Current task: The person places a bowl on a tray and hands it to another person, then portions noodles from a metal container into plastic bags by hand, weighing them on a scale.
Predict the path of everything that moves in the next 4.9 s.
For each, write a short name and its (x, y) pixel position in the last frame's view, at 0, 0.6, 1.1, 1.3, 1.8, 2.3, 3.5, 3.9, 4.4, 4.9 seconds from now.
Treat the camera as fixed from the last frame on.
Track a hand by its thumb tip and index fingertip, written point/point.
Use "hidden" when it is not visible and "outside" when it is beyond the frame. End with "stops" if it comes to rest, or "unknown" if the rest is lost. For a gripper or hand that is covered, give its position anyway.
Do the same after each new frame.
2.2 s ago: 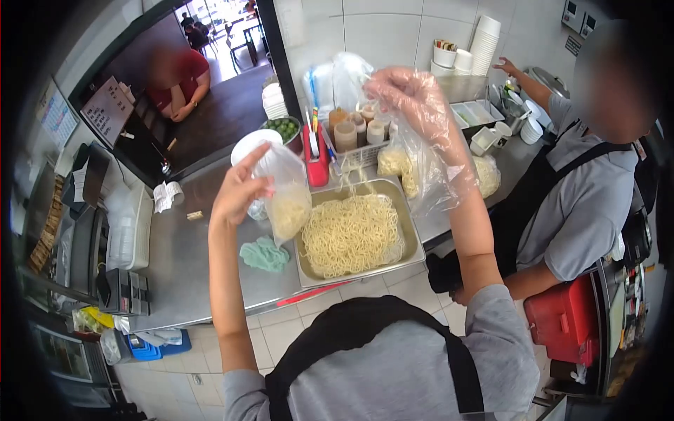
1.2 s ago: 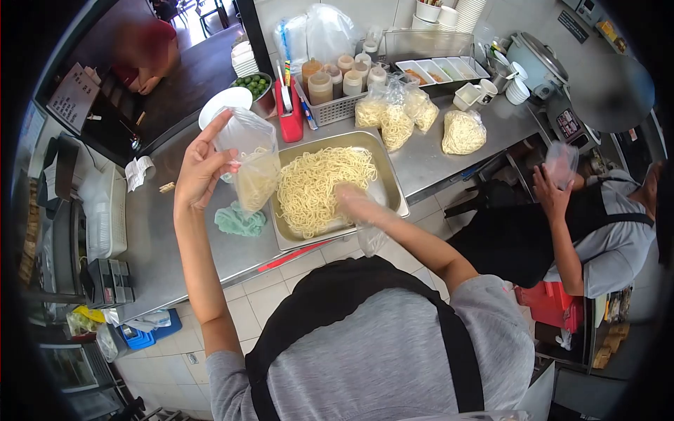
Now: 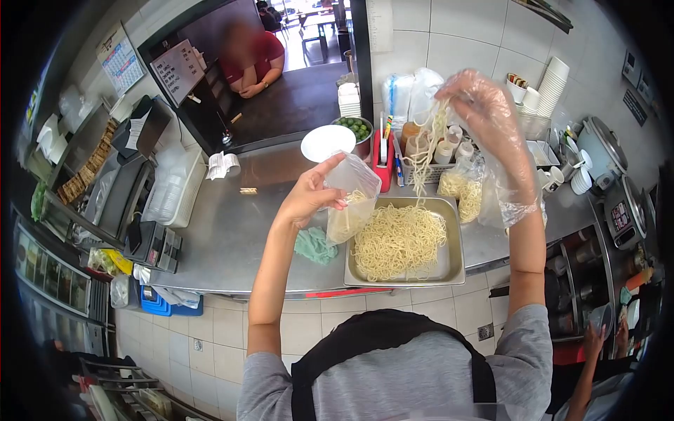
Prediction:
clear plastic noodle bag: (352, 201) (353, 203) (355, 202) (357, 202) (376, 201) (394, 201) (357, 132) (335, 139) (327, 140) (337, 118)
bunch of yellow noodles: (427, 145) (439, 146) (441, 160) (442, 169) (444, 145) (445, 93) (382, 94) (372, 127) (400, 247) (377, 98)
right hand: (452, 99)/(442, 95) (461, 104)/(442, 95) (455, 119)/(439, 109) (452, 127)/(445, 123) unknown

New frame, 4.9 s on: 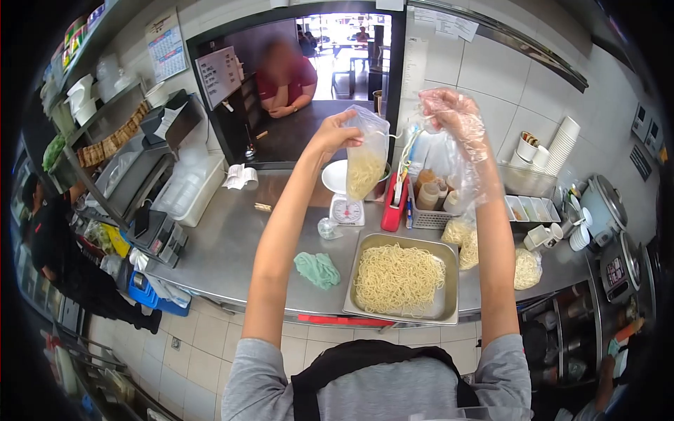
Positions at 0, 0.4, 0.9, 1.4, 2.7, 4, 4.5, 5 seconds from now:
clear plastic noodle bag: (365, 156) (372, 209) (381, 218) (396, 228) (489, 253) stops
bunch of yellow noodles: (409, 145) (396, 217) (413, 213) (407, 182) (394, 285) stops
left hand: (359, 134)/(355, 114) (375, 178)/(366, 157) (379, 201)/(371, 175) (396, 215)/(389, 185) (487, 227)/(490, 224) (369, 221)/(365, 207) (422, 129)/(421, 117) (432, 78)/(430, 80)
right hand: (428, 105)/(423, 102) (416, 228)/(420, 220) (434, 172)/(428, 170) (454, 63)/(446, 59) (558, 278)/(558, 269) (405, 291)/(406, 259) (407, 295)/(396, 266) (407, 294)/(398, 261)

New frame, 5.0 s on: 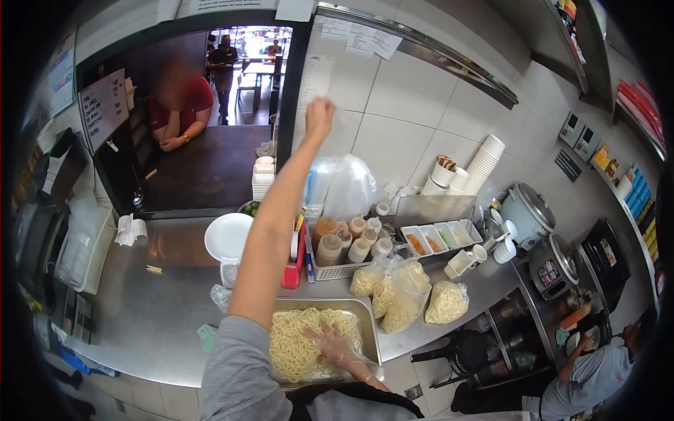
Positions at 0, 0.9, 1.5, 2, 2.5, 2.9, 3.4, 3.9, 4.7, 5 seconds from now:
clear plastic noodle bag: hidden (325, 345) (299, 359) (235, 380) (230, 383) (225, 371) (227, 370) (232, 372) (243, 384) (242, 386)
bunch of yellow noodles: (305, 340) (305, 340) (305, 340) (305, 340) (325, 322) (316, 344) (308, 336) (317, 312) (294, 346) (322, 323)
left hand: (334, 106)/(331, 109) (293, 326)/(270, 305) (303, 385)/(297, 365) (219, 388)/(219, 377) (212, 389)/(209, 370) (214, 385)/(207, 359) (212, 386)/(209, 360) (216, 383)/(213, 359) (229, 394)/(223, 362) (234, 396)/(233, 366)
right hand: (322, 359)/(304, 329) (341, 352)/(339, 327) (320, 357)/(305, 330) (305, 365)/(298, 329) (331, 333)/(329, 312) (327, 348)/(315, 324) (313, 331)/(305, 320) (330, 318)/(317, 295) (301, 351)/(300, 336) (332, 336)/(327, 305)

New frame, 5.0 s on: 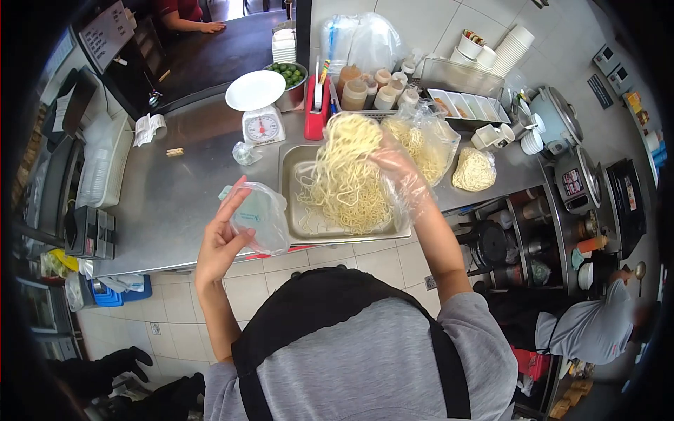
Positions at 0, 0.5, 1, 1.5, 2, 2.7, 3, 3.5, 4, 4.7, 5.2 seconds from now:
clear plastic noodle bag: (258, 217) (279, 184) (325, 183) (357, 165) (334, 160) (338, 166) (320, 159) (319, 150) (317, 149) (264, 85) (257, 87)
bunch of yellow noodles: (348, 158) (376, 100) (424, 9) (432, 34) (385, 113) (349, 141) (361, 150) (327, 171) (354, 209) (354, 209) (328, 196)
left hand: (248, 233)/(249, 190) (271, 195)/(275, 148) (320, 180)/(324, 142) (348, 140)/(354, 113) (344, 134)/(351, 106) (329, 155)/(342, 120) (330, 144)/(338, 110) (309, 137)/(326, 103) (293, 128)/(315, 99) (267, 60)/(278, 54) (277, 80)/(277, 71)

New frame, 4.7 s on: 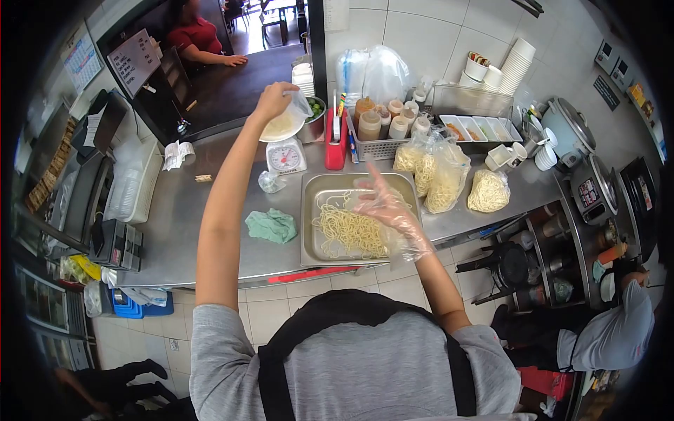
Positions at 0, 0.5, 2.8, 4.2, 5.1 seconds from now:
clear plastic noodle bag: (285, 119) (280, 121) (353, 179) (288, 121) (317, 150)
bunch of yellow noodles: (351, 226) (345, 219) (365, 66) (347, 218) (415, 76)
left hand: (287, 96)/(297, 90) (297, 114)/(296, 105) (344, 164)/(345, 134) (299, 113)/(306, 102) (301, 115)/(306, 92)
right hand: (356, 212)/(368, 164) (344, 235)/(338, 217) outside (351, 222)/(349, 213) outside

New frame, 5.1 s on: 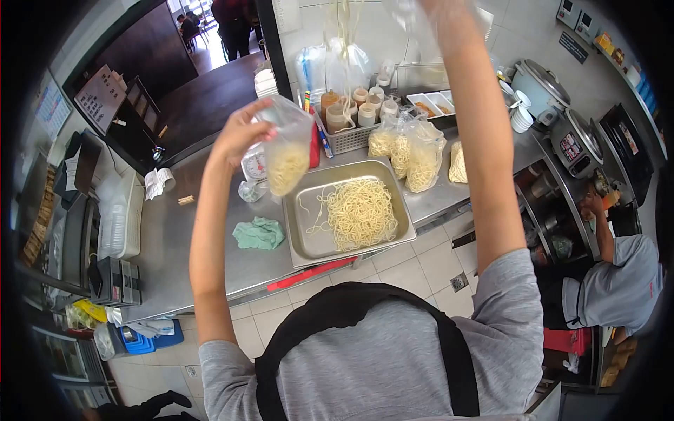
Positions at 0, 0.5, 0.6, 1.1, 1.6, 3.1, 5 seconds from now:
clear plastic noodle bag: (285, 151) (319, 165) (326, 168) (278, 130) (254, 126) (251, 132) hidden
bunch of yellow noodles: (344, 53) (322, 77) (319, 81) (352, 213) (352, 213) (350, 209) hidden

